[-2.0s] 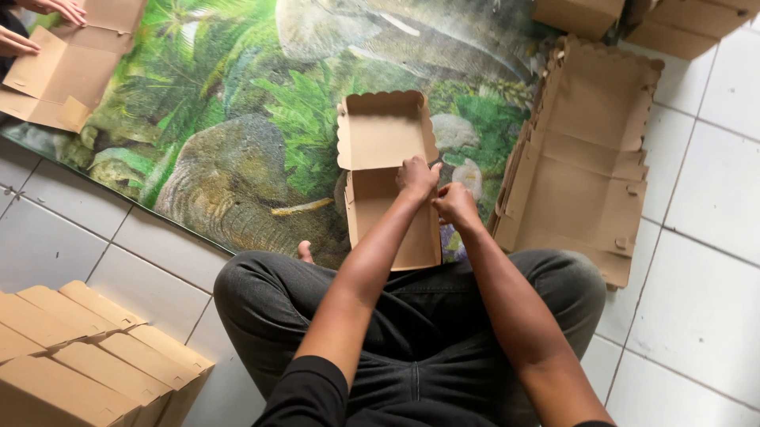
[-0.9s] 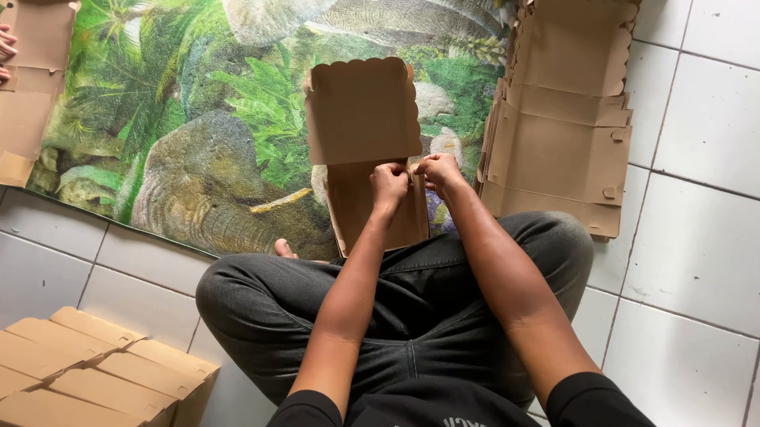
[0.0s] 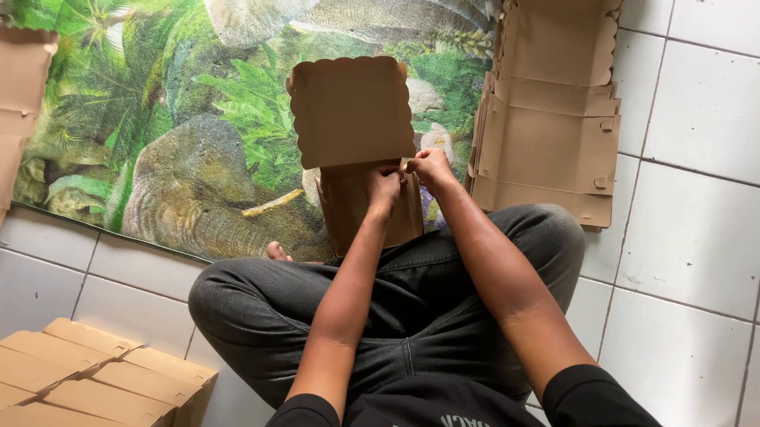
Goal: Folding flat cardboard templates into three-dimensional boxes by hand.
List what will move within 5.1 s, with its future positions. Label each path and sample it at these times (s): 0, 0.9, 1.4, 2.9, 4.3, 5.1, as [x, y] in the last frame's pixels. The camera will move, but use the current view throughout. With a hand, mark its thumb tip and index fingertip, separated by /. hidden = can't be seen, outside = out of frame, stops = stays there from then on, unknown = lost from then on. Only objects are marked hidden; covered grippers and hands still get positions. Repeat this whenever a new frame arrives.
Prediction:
left hand: [404, 174]/[406, 168] [404, 170]/[405, 167] [409, 171]/[406, 164] [408, 169]/[407, 163] [322, 208]/[294, 144] [317, 204]/[296, 185]
right hand: [407, 172]/[412, 163] [405, 172]/[409, 165] [409, 167]/[411, 164] [411, 162]/[408, 164] [391, 161]/[422, 118] [343, 177]/[331, 167]

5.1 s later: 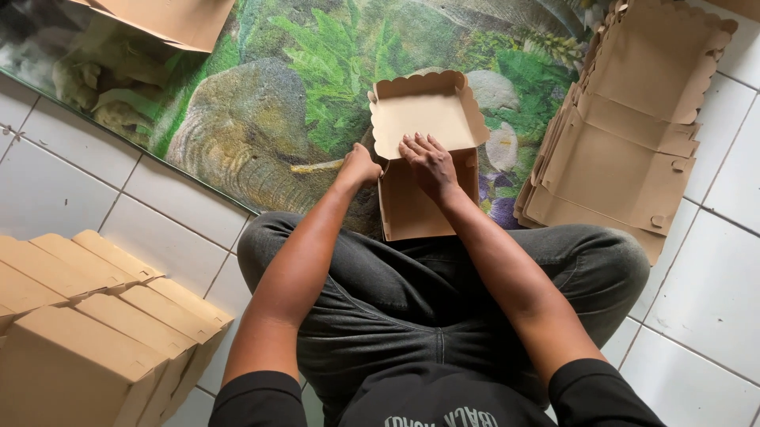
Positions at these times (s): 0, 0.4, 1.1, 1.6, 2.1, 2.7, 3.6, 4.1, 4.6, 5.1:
brown cardboard box with scalloped lid: [427, 154] [432, 147] [430, 146] [426, 146] [423, 147] [417, 144] stops
left hand: [381, 179]/[362, 155] [378, 171]/[381, 162] [375, 165]/[377, 154] [381, 170]/[377, 160] [383, 175]/[380, 163] [380, 170]/[367, 161] [381, 176]/[371, 163] [379, 165]/[373, 159] [375, 165]/[372, 159] [377, 163]/[367, 167]
right hand: [411, 158]/[401, 145] [400, 155]/[403, 154] [394, 170]/[392, 166] [391, 174]/[389, 166] [388, 175]/[386, 168] [383, 179]/[381, 171] [378, 166]/[377, 162] [376, 168]/[378, 160] [380, 172]/[380, 165] [450, 147]/[451, 149]

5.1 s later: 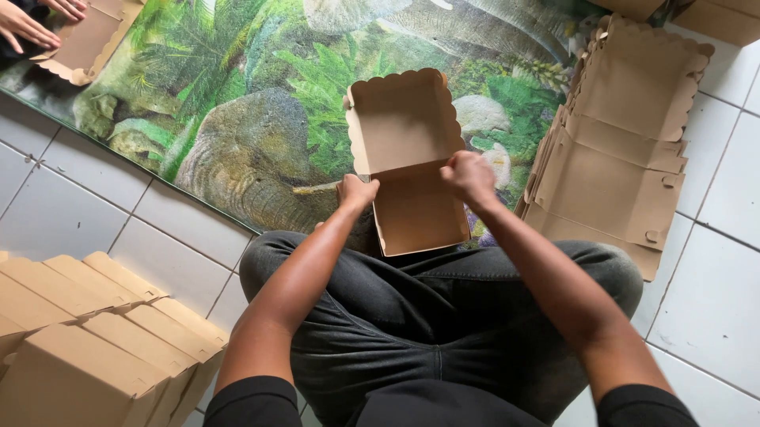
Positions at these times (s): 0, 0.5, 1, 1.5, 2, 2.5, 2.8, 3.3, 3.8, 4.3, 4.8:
brown cardboard box with scalloped lid: [410, 165] [411, 163] [420, 166] [419, 171] [422, 164] stops
left hand: [374, 185]/[365, 189] [369, 187]/[368, 192] [413, 133]/[392, 131] [448, 84]/[444, 84] [446, 81]/[441, 71] [451, 82]/[450, 70] [449, 85]/[449, 72] [450, 85]/[434, 73] [450, 84]/[428, 81] [445, 87]/[433, 82] [446, 88]/[435, 83]
right hand: [444, 169]/[445, 171] [459, 175]/[450, 172] [447, 145]/[468, 142] [465, 96]/[463, 92] [457, 89]/[462, 66] [455, 80]/[462, 65] [457, 78]/[462, 72] [456, 78]/[463, 72] [458, 80]/[465, 74] [450, 84]/[460, 77] [450, 84]/[459, 78]

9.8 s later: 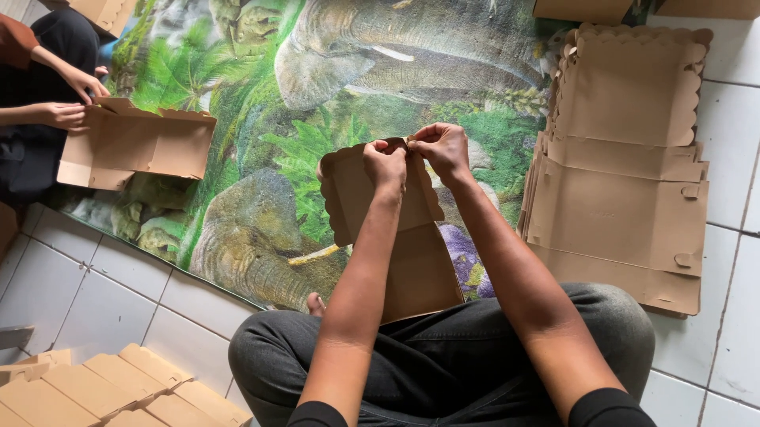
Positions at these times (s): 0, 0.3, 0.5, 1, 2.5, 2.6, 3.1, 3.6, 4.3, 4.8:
left hand: [404, 148]/[388, 145] [405, 148]/[391, 146] [402, 148]/[389, 146] [405, 149]/[404, 143] [400, 148]/[404, 140] [401, 147]/[405, 139] [412, 144]/[405, 138] [411, 145]/[403, 147] [414, 142]/[414, 135] [411, 149]/[417, 134]

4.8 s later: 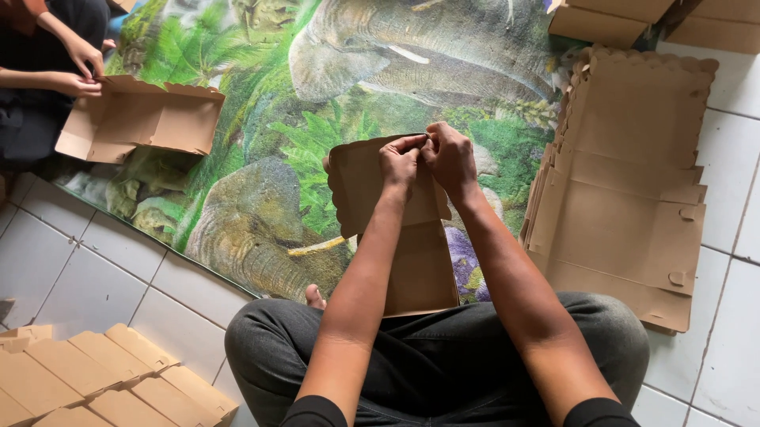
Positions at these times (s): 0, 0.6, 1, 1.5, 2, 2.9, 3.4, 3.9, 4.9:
brown cardboard box with scalloped lid: [400, 224] [399, 223] [399, 223] [396, 225] [386, 229] [381, 231] [366, 237] stops
left hand: [423, 150]/[430, 135] [421, 147]/[426, 137] [424, 145]/[423, 136] [308, 176]/[297, 163] [326, 179]/[328, 156] [329, 176]/[328, 170] [322, 178]/[319, 166] [326, 174]/[324, 165] [327, 175]/[327, 166]
right hand: [429, 142]/[429, 131] [431, 147]/[423, 133] [429, 144]/[427, 131] [428, 139]/[419, 130] [424, 143]/[416, 132] [401, 147]/[406, 137] [314, 175]/[316, 167] [324, 177]/[331, 171] [318, 183]/[319, 174]

